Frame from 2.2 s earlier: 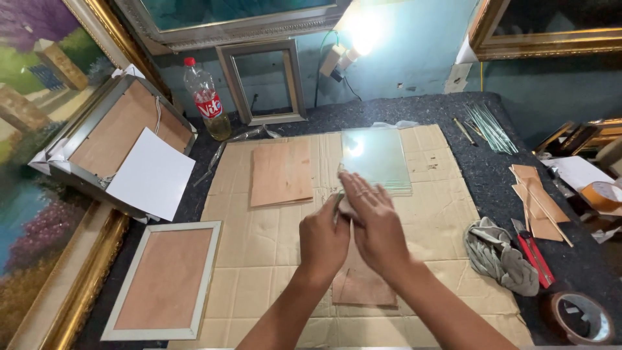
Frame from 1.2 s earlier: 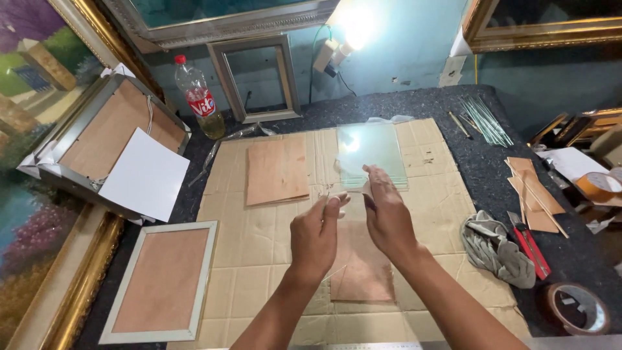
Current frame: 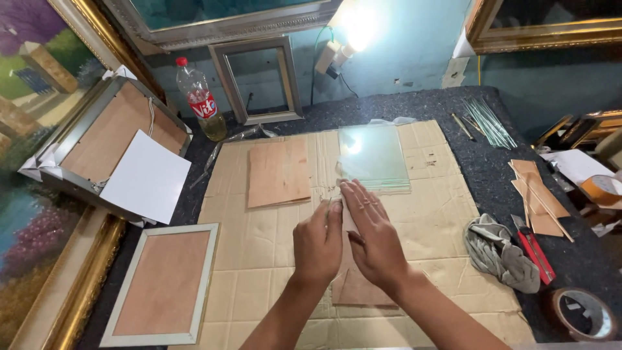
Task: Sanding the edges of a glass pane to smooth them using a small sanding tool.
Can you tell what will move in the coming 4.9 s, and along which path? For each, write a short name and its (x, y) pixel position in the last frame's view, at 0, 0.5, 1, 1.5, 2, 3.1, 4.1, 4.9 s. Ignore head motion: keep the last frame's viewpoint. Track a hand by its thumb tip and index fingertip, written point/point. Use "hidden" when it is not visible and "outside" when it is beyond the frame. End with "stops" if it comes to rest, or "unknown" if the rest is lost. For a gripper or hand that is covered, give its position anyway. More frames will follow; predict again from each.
clear glass pane: (339, 231) (343, 229) (341, 232) (341, 232) (338, 233) (339, 223) (358, 236) (357, 223)
small whitish sanding pad: (347, 214) (363, 199) (350, 209) (346, 212) (378, 196) (350, 195) (361, 207) (362, 201)
left hand: (338, 205)/(342, 204) (345, 201)/(348, 197) (339, 208)/(339, 203) (341, 216)/(342, 209) (339, 211)/(342, 206) (325, 196)/(335, 190) (357, 212)/(355, 205) (359, 202)/(356, 194)
right hand: (341, 227)/(340, 186) (365, 210)/(356, 177) (354, 217)/(342, 184) (359, 224)/(331, 192) (385, 209)/(370, 177) (349, 207)/(351, 168) (364, 222)/(352, 186) (372, 212)/(353, 177)

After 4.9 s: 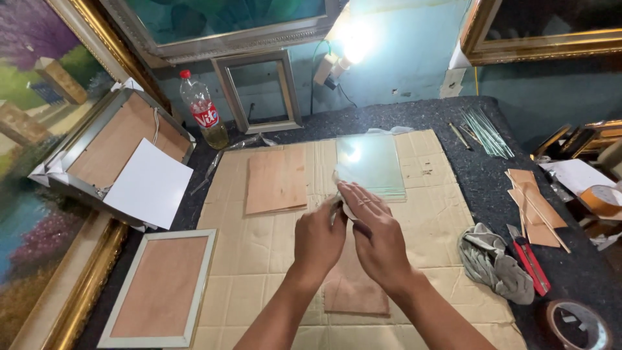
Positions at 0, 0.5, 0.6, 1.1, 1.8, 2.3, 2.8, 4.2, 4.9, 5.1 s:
clear glass pane: (342, 231) (336, 239) (338, 239) (339, 240) (341, 239) (337, 239) (328, 240) stops
small whitish sanding pad: (347, 209) (341, 216) (353, 210) (359, 207) (351, 217) (362, 208) (333, 222) (356, 207) (343, 219) (351, 213)
left hand: (344, 210)/(343, 203) (334, 209)/(335, 201) (335, 206)/(339, 200) (336, 209)/(340, 203) (343, 210)/(343, 207) (337, 210)/(343, 209) (315, 202)/(332, 221) (311, 212)/(336, 204) (326, 213)/(337, 207) (323, 212)/(334, 206)
right hand: (357, 220)/(338, 186) (348, 231)/(331, 189) (358, 222)/(346, 184) (360, 218)/(360, 180) (351, 234)/(349, 189) (363, 224)/(366, 181) (333, 242)/(327, 194) (355, 218)/(359, 182) (343, 227)/(341, 187) (351, 221)/(348, 182)

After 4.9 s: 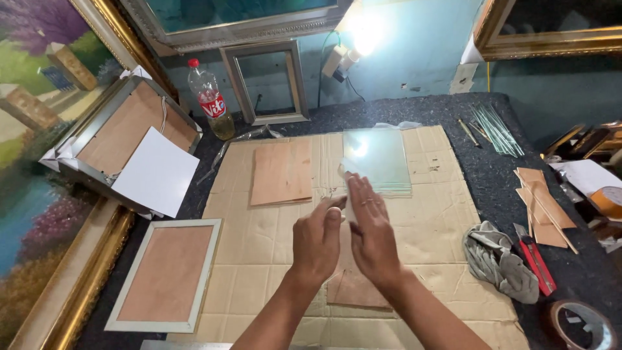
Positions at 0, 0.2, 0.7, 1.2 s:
left hand: (333, 203)/(344, 198) (331, 201)/(341, 196) (324, 202)/(335, 192) (327, 203)/(340, 211)
right hand: (349, 219)/(349, 178) (358, 213)/(356, 173) (343, 216)/(338, 180) (342, 219)/(330, 185)

